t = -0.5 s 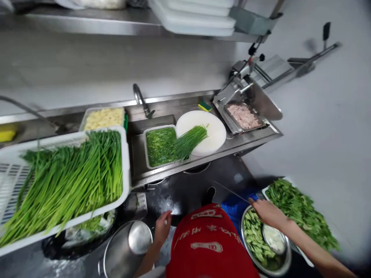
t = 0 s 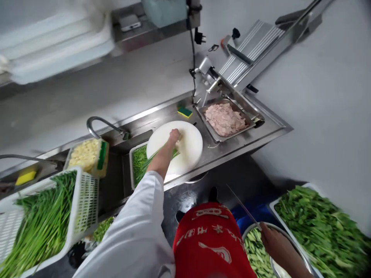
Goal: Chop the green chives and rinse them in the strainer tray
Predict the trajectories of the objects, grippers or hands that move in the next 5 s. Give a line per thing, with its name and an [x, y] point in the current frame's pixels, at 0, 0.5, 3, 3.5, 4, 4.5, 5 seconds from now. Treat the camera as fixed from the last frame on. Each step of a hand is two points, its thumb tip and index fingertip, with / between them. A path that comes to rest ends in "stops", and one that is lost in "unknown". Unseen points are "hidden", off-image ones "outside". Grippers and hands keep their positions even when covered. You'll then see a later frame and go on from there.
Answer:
steel cleaver with black handle: [244, 207] [252, 191] [266, 203] [211, 161] [198, 162] [185, 163] [191, 145]
right hand: [265, 234]/[259, 227] [266, 210]/[264, 210] [280, 223]/[281, 230] [225, 176]/[228, 176] unknown

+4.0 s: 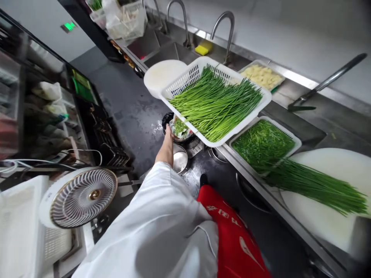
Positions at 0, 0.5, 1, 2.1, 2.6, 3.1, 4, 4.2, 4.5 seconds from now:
steel cleaver with black handle: outside outside outside outside outside outside [364, 206] [350, 186] [369, 194]
bunch of green chives: [316, 188] [316, 188] [311, 182] [326, 191] [323, 188] [333, 193] [332, 192] [330, 191] [338, 193]

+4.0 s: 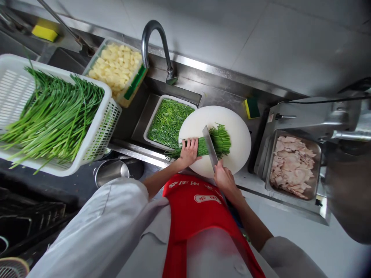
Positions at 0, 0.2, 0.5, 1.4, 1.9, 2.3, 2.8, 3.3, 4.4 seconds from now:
steel cleaver with black handle: [210, 147] [204, 136] [209, 138] [195, 146] [197, 140] [194, 142] [194, 140] [193, 144] [248, 145]
bunch of green chives: [200, 145] [199, 145] [200, 145] [207, 144] [211, 141] [212, 142] [214, 141] stops
left hand: [201, 155]/[198, 138] [201, 153]/[199, 138] [199, 157]/[190, 136] [194, 161]/[186, 141] [194, 154]/[191, 141] [192, 158]/[190, 147] [194, 155]/[194, 150] [193, 157]/[193, 154] [210, 163]/[208, 143]
right hand: [217, 169]/[218, 165] [211, 159]/[211, 155] [213, 159]/[215, 157] [204, 167]/[205, 164] [203, 157]/[206, 155] [202, 163]/[203, 161] [201, 156]/[203, 155] [200, 162]/[202, 161] [246, 164]/[250, 164]

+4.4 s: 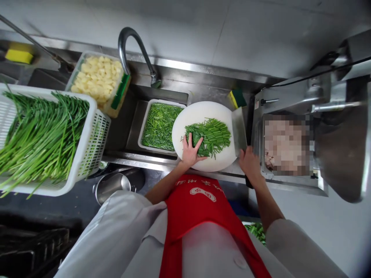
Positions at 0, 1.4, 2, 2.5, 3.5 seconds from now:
steel cleaver with black handle: [239, 133] [243, 139] [234, 137] [215, 140] [176, 146]
bunch of green chives: [209, 137] [208, 136] [207, 134] [212, 132] [204, 125]
left hand: [207, 157]/[201, 138] [167, 116]/[166, 115] [200, 151]/[199, 134] [214, 145]/[209, 131] [171, 130]/[168, 122]
right hand: [240, 151]/[244, 151] [242, 155]/[244, 156] [236, 155]/[236, 157] unknown

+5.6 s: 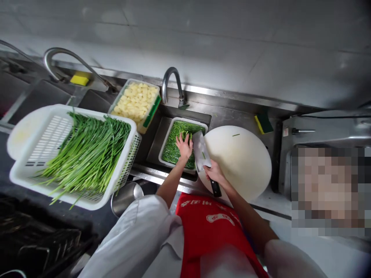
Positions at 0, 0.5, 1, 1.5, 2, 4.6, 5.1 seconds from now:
steel cleaver with black handle: hidden [205, 150] [256, 170] [249, 170] [239, 164] stops
small white strainer tray: [181, 144] [181, 144] [181, 144] [181, 144] [181, 144] [176, 138] [176, 141]
left hand: [190, 140]/[188, 134] [192, 142]/[192, 134] [235, 136]/[239, 136] [181, 146]/[181, 140] [188, 148]/[185, 135] unknown

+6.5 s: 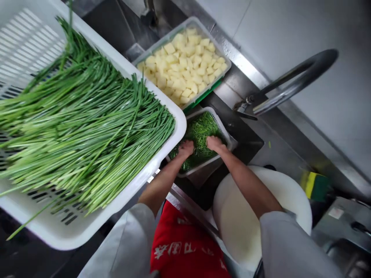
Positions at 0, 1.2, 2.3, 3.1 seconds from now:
bunch of long green chives: [93, 135] [96, 139] [108, 108] outside
left hand: [192, 146]/[193, 143] [82, 173]/[77, 146] [67, 138]/[75, 106] unknown
right hand: [206, 147]/[204, 142] [222, 149]/[225, 150] [8, 84]/[37, 98] unknown

